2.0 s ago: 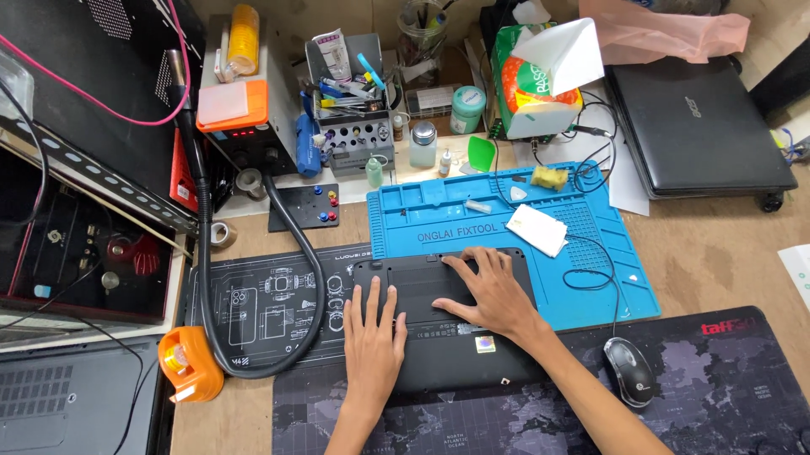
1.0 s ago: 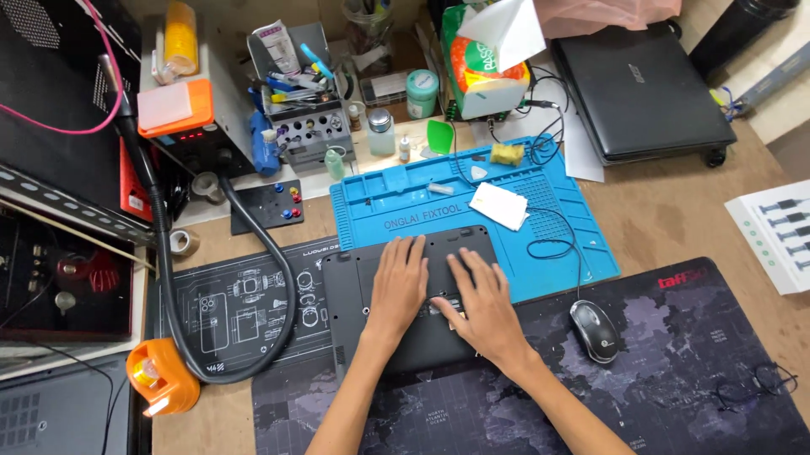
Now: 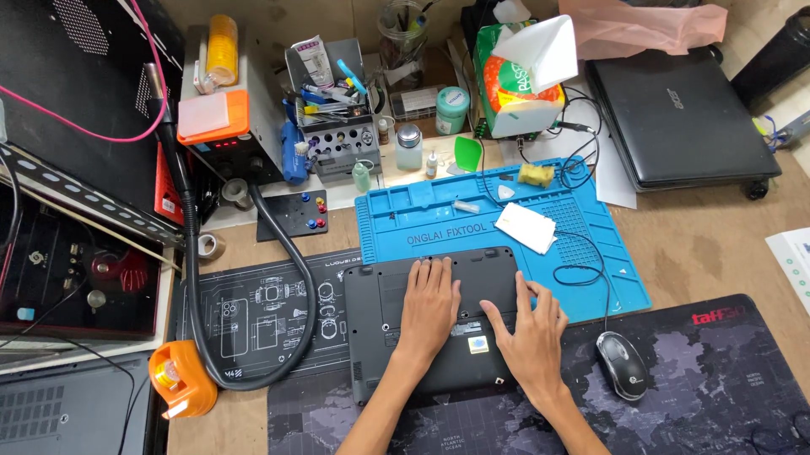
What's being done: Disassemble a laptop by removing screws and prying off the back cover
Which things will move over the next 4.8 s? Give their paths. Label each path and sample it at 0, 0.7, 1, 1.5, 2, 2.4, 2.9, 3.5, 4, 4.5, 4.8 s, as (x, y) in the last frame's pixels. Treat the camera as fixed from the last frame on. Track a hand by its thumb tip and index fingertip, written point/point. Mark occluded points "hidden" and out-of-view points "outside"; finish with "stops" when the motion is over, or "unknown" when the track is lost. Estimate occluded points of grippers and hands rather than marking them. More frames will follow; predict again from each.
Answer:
left hand: (458, 283)/(449, 259) (461, 284)/(448, 260) (461, 283)/(447, 259) (461, 285)/(448, 259) (461, 284)/(448, 259) (461, 285)/(448, 260) (461, 285)/(447, 260) (457, 291)/(444, 262) (398, 296)/(379, 271) (379, 301)/(377, 275) (379, 301)/(377, 275)
right hand: (486, 308)/(517, 274) (486, 306)/(516, 274) (485, 302)/(514, 274) (475, 287)/(504, 254) (480, 288)/(500, 257) stops

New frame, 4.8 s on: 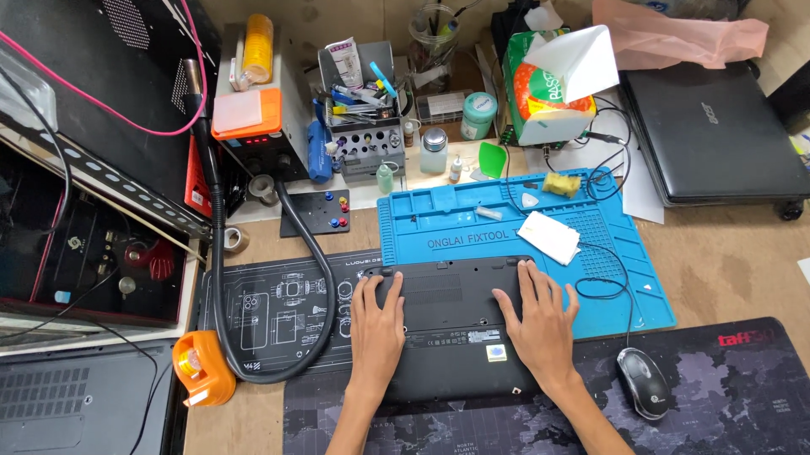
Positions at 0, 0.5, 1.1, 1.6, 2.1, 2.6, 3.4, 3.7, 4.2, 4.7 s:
left hand: (398, 302)/(397, 277) (396, 301)/(398, 278) (396, 308)/(409, 272) (410, 300)/(419, 270) (427, 299)/(431, 270) (434, 294)/(442, 273) (477, 298)/(478, 264) (486, 300)/(478, 266) (484, 301)/(479, 266) (483, 306)/(478, 270)

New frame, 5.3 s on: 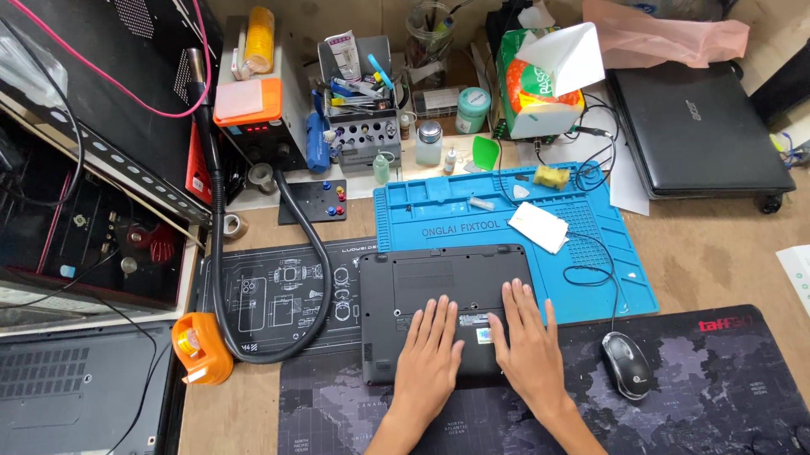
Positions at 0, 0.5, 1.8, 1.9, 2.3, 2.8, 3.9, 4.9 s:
dark-handled precision screwdriver: hidden hidden hidden hidden (331, 148) (402, 174) (511, 273) (513, 276)
left hand: (462, 342)/(455, 304) (396, 335)/(385, 305) (367, 260)/(374, 236) (365, 261)/(374, 242) (363, 262)/(374, 244) (363, 264)/(375, 246) (399, 220)/(408, 213) (395, 215)/(393, 213)
right hand: (491, 323)/(504, 285) (494, 324)/(502, 304) (395, 255)/(385, 230) (374, 231)/(356, 201) (340, 187)/(327, 156) (383, 206)/(383, 166) (508, 252)/(504, 226) (510, 252)/(510, 223)

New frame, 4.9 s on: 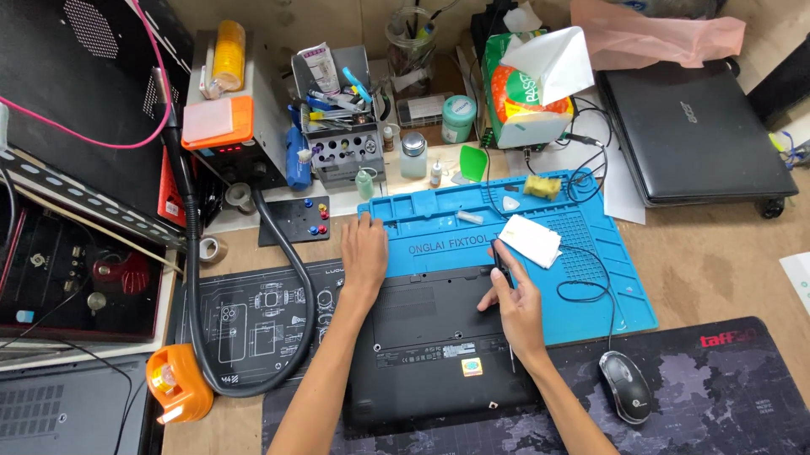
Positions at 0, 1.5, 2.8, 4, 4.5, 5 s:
dark-handled precision screwdriver: (504, 297) (471, 300) (472, 299) (473, 300) (479, 296) (597, 271)
left hand: (381, 232)/(379, 230) (402, 329)/(405, 331) (401, 327)/(415, 325) (405, 330)/(416, 322) (395, 330)/(393, 294) (466, 335)/(459, 305)
right hand: (499, 272)/(498, 241) (498, 291)/(500, 281) (499, 290)/(502, 282) (494, 292)/(500, 283) (507, 289)/(514, 280) (623, 262)/(675, 266)

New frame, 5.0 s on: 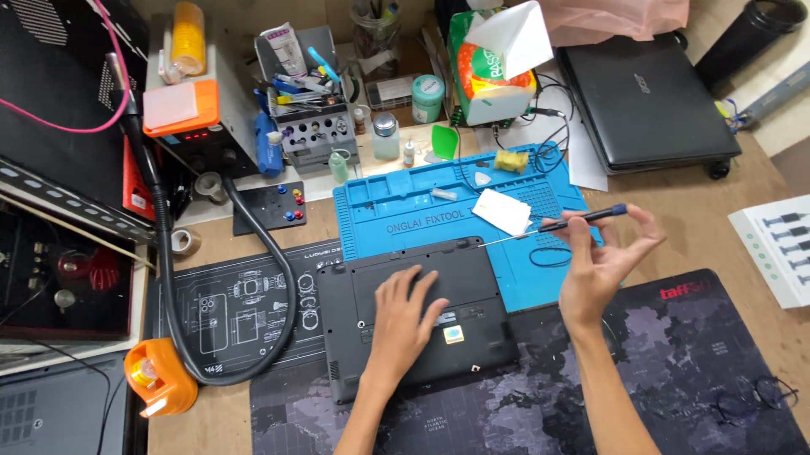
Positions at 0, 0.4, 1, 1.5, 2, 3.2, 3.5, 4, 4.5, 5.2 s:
dark-handled precision screwdriver: (557, 226) (532, 220) (512, 220) (512, 221) (508, 223) (505, 224) stops
left hand: (442, 302)/(434, 275) (480, 305)/(476, 271) (481, 306)/(475, 271) (476, 310)/(473, 270) stops
right hand: (579, 216)/(624, 214) (537, 221)/(567, 201) (509, 221)/(537, 201) (517, 217)/(545, 204) (514, 220)/(538, 206) (517, 218)/(533, 205) (514, 217)/(528, 200) (512, 219)/(532, 203) (507, 220)/(527, 203) (505, 220)/(525, 207)

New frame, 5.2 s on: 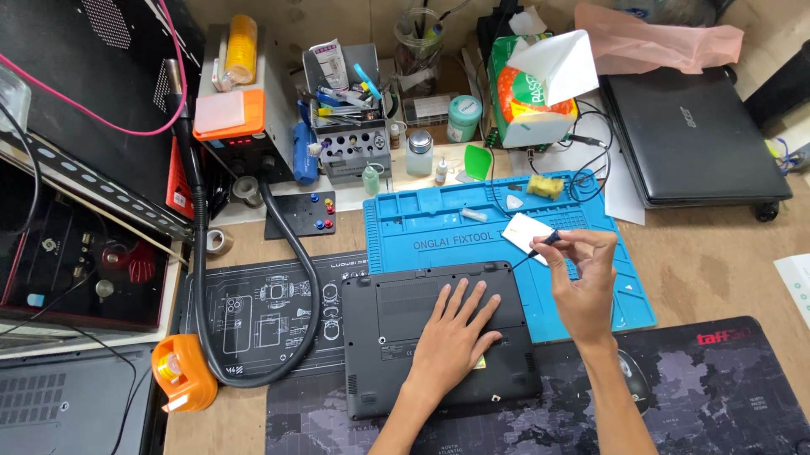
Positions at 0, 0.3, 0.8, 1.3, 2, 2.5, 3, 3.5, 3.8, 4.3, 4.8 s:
dark-handled precision screwdriver: (538, 249) (539, 248) (564, 263) (527, 344) (520, 344) (516, 311) (488, 286) (494, 289) stops
left hand: (500, 336)/(499, 296) (483, 351)/(484, 311) (383, 345)/(371, 310) (365, 334)/(363, 312) (363, 314)/(370, 297) (370, 326)/(377, 311) (368, 305)/(373, 292) (385, 233)/(384, 226) (388, 226)/(384, 222) (386, 219)/(384, 218) (397, 291)/(395, 294)
right hand: (541, 247)/(565, 236) (538, 250)/(568, 234) (565, 249)/(559, 245) (515, 305)/(505, 326) (511, 301)/(500, 321) (525, 277)/(510, 294) (529, 283)/(513, 285) (535, 283)/(520, 287) stops

